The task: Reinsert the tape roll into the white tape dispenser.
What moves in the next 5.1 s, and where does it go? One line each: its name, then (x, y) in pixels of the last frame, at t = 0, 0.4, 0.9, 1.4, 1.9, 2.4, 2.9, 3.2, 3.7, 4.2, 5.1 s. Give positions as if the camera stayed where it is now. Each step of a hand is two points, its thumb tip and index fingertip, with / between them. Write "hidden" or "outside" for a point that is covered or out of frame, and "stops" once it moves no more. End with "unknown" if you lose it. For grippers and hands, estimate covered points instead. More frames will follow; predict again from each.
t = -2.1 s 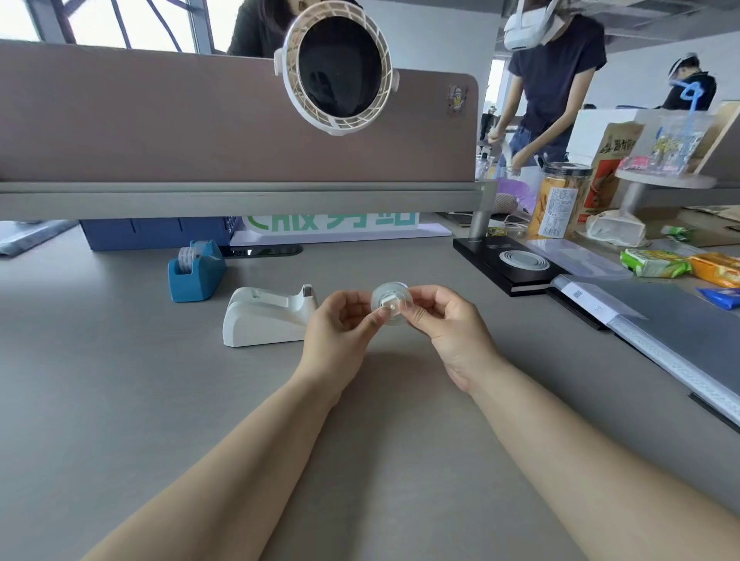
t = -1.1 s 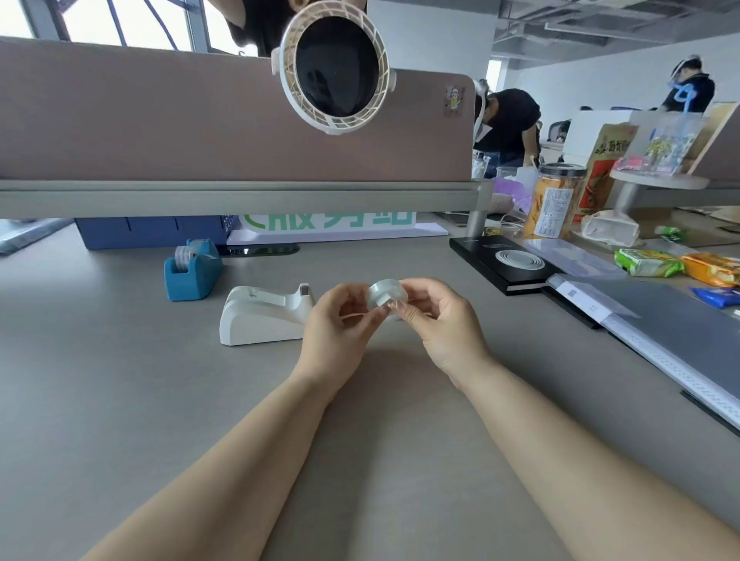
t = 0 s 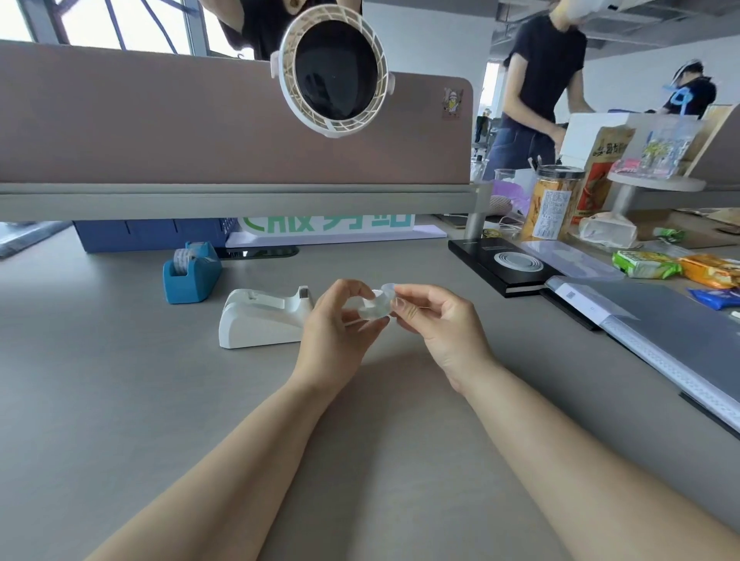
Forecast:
clear tape roll with hub: (377, 304) (384, 304) (387, 312) (388, 314) (374, 313) (294, 299) (242, 288) (242, 295) (248, 297) (255, 295) (256, 294)
left hand: (388, 315)/(375, 297) (380, 307)/(367, 285) (384, 321)/(378, 307) (383, 323)/(381, 308) (372, 325)/(368, 306) (230, 328)/(215, 296) (240, 328)/(226, 287) (245, 329)/(230, 288) (244, 338)/(230, 286) (251, 341)/(240, 283) (248, 333)/(243, 281)
right hand: (393, 301)/(393, 288) (404, 309)/(400, 290) (408, 306)/(398, 295) (409, 306)/(401, 296) (383, 323)/(378, 302) (307, 296)/(306, 286) (256, 286)/(252, 270) (258, 293)/(250, 283) (271, 293)/(256, 284) (285, 299)/(271, 284) (256, 280)/(264, 286)

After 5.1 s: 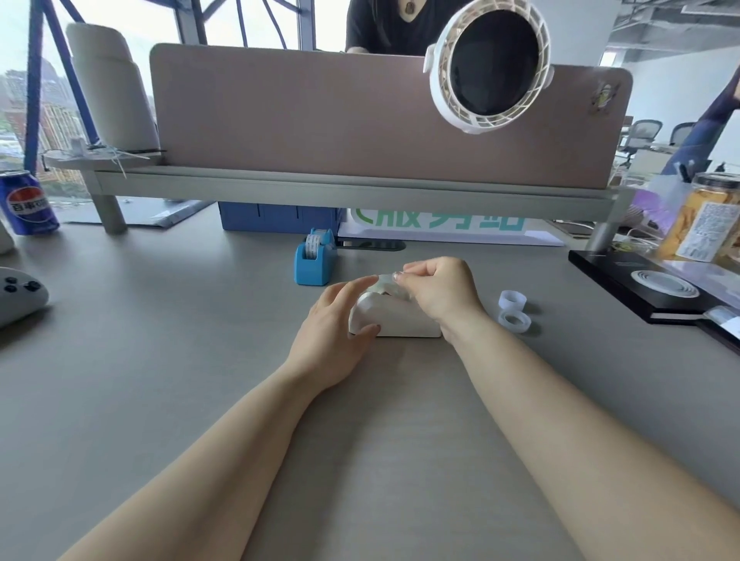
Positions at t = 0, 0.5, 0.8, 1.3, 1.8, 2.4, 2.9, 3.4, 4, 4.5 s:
left hand: (377, 323)/(377, 272) (387, 302)/(370, 273) (383, 302)/(368, 276) (383, 303)/(368, 277) (383, 303)/(368, 277) (383, 304)/(367, 276) (382, 304)/(366, 277) (383, 303)/(366, 276) (384, 305)/(367, 278) (381, 312)/(365, 283)
right hand: (388, 272)/(396, 279) (408, 268)/(406, 288) (450, 270)/(449, 286) (460, 280)/(465, 287) (453, 298)/(469, 320) (423, 295)/(426, 262) (422, 299)/(429, 285) (417, 298)/(418, 288) (403, 311)/(413, 297) (407, 297)/(413, 304)

